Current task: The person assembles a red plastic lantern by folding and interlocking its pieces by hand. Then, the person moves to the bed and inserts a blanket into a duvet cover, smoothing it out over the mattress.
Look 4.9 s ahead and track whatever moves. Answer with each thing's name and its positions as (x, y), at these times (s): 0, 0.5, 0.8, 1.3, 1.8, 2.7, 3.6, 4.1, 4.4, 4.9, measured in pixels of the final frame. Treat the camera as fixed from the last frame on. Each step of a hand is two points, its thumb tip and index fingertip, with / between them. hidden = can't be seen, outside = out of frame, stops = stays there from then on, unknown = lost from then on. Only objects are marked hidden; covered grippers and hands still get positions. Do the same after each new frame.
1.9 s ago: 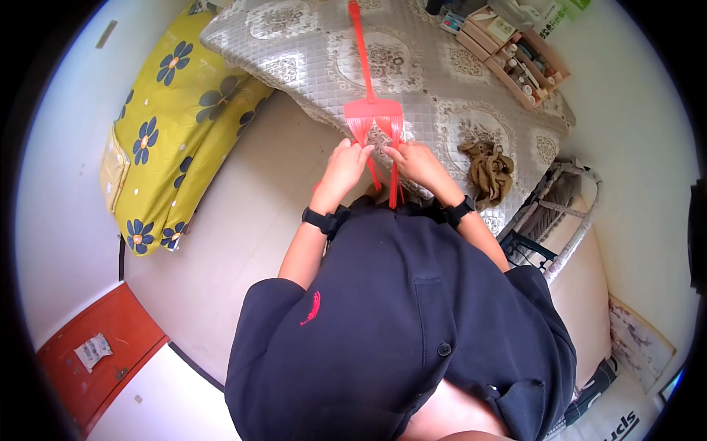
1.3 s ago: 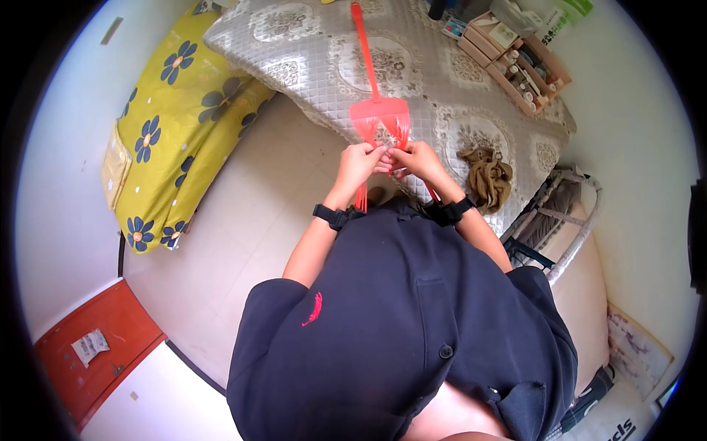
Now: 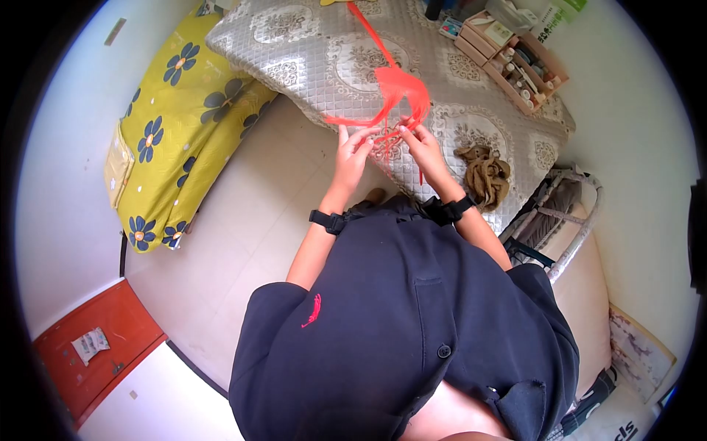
red plastic fly swatter: (400, 80) (394, 105) (393, 105) (394, 120) (395, 121) (407, 118) (408, 116) (411, 116) (411, 118) (400, 112)
brown cloth: (485, 176) (485, 176) (485, 176) (485, 176) (485, 176) (481, 172) (463, 160) (481, 167) (480, 163) (480, 156)
left hand: (369, 142)/(375, 129) (369, 139)/(362, 131) (385, 139)/(387, 137) (380, 163)/(381, 159) (378, 163)/(388, 149) (404, 171)/(410, 159) (389, 154)/(400, 144) (400, 150)/(397, 143) (407, 147)/(401, 142) (410, 136)/(404, 134)
right hand: (401, 128)/(398, 125) (407, 136)/(402, 134) (410, 140)/(408, 131) (409, 147)/(414, 127) (408, 190)/(405, 168) (490, 166)/(495, 167) (437, 189)/(440, 187) (478, 197)/(481, 197) (479, 184)/(484, 184) (470, 165)/(476, 161)

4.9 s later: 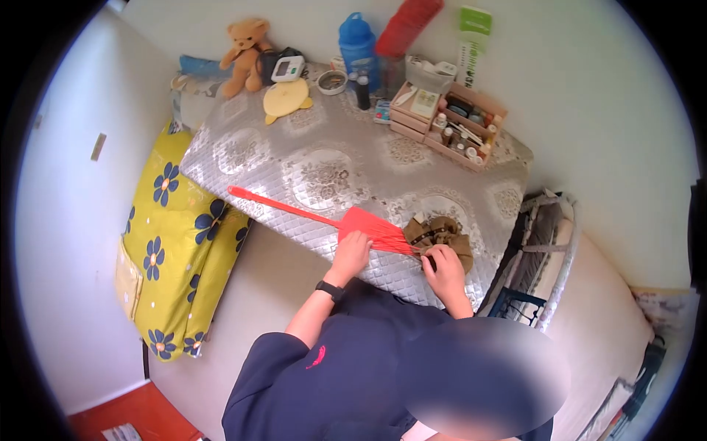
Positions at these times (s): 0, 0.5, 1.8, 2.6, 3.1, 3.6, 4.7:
red plastic fly swatter: (356, 223) (319, 206) (243, 161) (230, 135) (257, 126) (270, 140) (266, 133)
brown cloth: (440, 238) (439, 246) (439, 246) (439, 246) (439, 246) (439, 246) (289, 228)
left hand: (371, 243)/(365, 241) (325, 225)/(322, 223) (222, 153)/(222, 143) (218, 125)/(217, 124) (226, 130)/(224, 140) (241, 143)/(248, 133) (254, 203)/(268, 195)
right hand: (426, 259)/(430, 253) (347, 241)/(349, 208) (248, 169)/(260, 161) (226, 165)/(233, 159) (223, 233)/(228, 237) (273, 245)/(278, 245) (241, 220)/(245, 219)

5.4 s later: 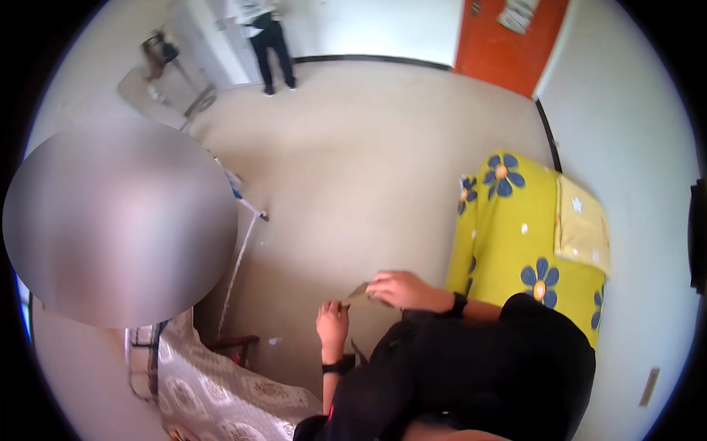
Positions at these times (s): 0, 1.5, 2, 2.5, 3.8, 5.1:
brown cloth: (358, 293) (513, 360) outside outside hidden hidden
yellow carrot-print blanket: (582, 224) (582, 224) (582, 224) (582, 224) (596, 224) (579, 371)
left hand: (343, 306)/(339, 305) (486, 263)/(480, 266) (475, 296)/(475, 298) (500, 278)/(498, 279) (593, 239)/(593, 240) (595, 255)/(596, 260)
right hand: (376, 294)/(369, 291) (494, 393)/(498, 395) outside (466, 367)/(449, 367) (538, 308)/(531, 308) (614, 428)/(620, 428)

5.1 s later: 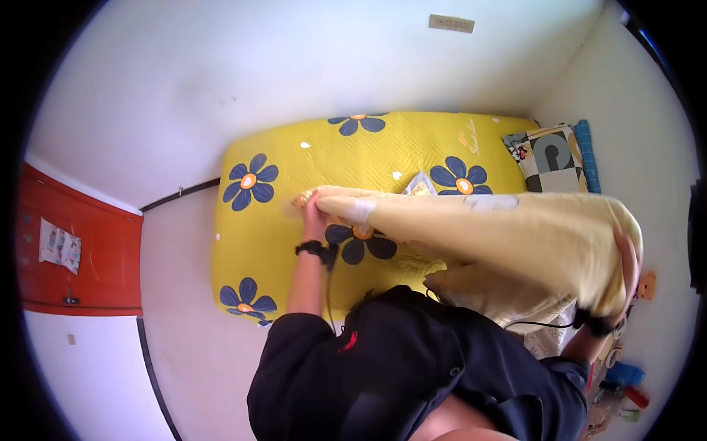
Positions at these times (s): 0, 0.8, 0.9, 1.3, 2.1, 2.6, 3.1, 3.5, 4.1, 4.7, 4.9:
yellow carrot-print blanket: (497, 237) (397, 155) (386, 185) (382, 226) (314, 241) (188, 245) (267, 251) (280, 258) (294, 245) (351, 230) (370, 228)
left hand: (316, 190)/(322, 185) (245, 228)/(247, 225) (288, 269)/(288, 266) (314, 302)/(311, 302) (252, 281)/(258, 285) (147, 378)/(149, 373) (318, 323)/(317, 325) (337, 336)/(335, 329) (376, 304)/(382, 302) (419, 278)/(423, 278) (438, 334)/(431, 331)
right hand: (613, 248)/(614, 222) (516, 165)/(514, 166) (499, 201)/(500, 203) (477, 262)/(476, 267) (420, 152)/(414, 145) (316, 10)/(306, 2) (338, 154)/(335, 144) (344, 210)/(350, 188) (350, 171)/(353, 166) (325, 162)/(321, 164) (324, 112)/(315, 118)

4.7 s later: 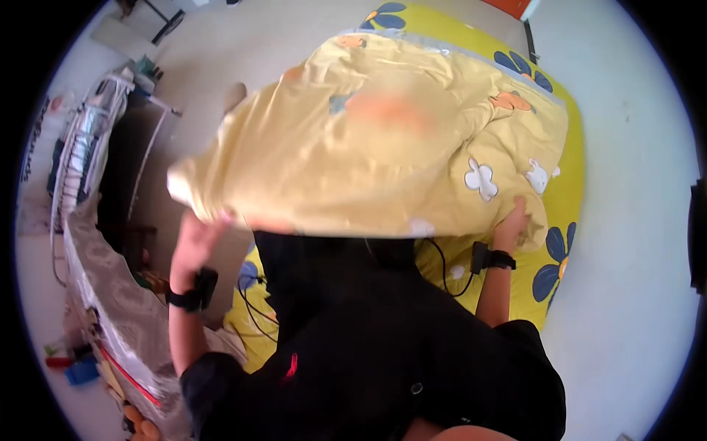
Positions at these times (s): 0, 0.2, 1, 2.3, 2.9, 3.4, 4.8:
yellow carrot-print blanket: (392, 143) (337, 137) (392, 160) (333, 108) (328, 132) (341, 150) (312, 136)
left hand: (212, 182)/(219, 197) (123, 160)/(140, 156) (281, 110)/(276, 108) (273, 121)/(285, 102) (273, 144)/(281, 125) (271, 156)/(273, 155) (283, 181)/(298, 164)
right hand: (523, 187)/(521, 184) (624, 196)/(614, 180) (442, 85)/(451, 67) (318, 140)/(308, 135) (345, 131)/(351, 126) (337, 126)/(348, 126) (317, 116)/(320, 115)

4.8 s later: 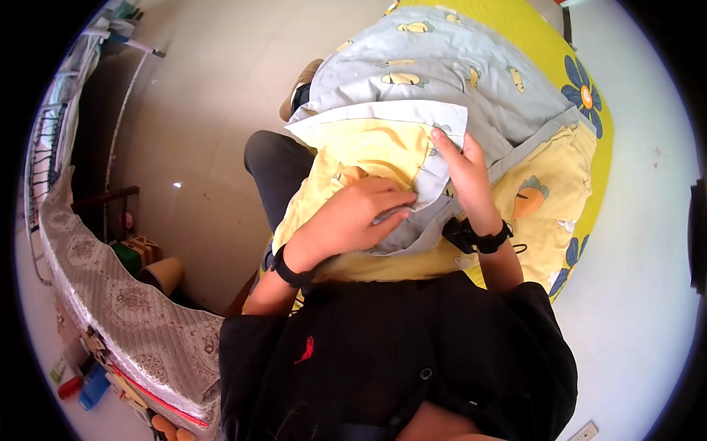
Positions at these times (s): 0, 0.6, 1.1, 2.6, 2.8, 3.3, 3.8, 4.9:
yellow carrot-print blanket: (431, 160) (434, 127) (444, 129) (469, 127) (469, 129) (467, 126) (462, 128) (460, 128)
left hand: (392, 213)/(415, 197) (385, 153)/(390, 131) (406, 166)/(406, 142) (403, 178)/(410, 174) (401, 175)/(408, 173) (407, 186)/(405, 172) (399, 182)/(399, 175) (402, 189)/(401, 179)
right hand: (435, 133)/(429, 124) (424, 166)/(409, 143) (430, 153)/(420, 141) (421, 165)/(422, 164) (417, 170)/(420, 167) (415, 167)/(418, 160) (411, 169)/(414, 162) (410, 176)/(414, 170)

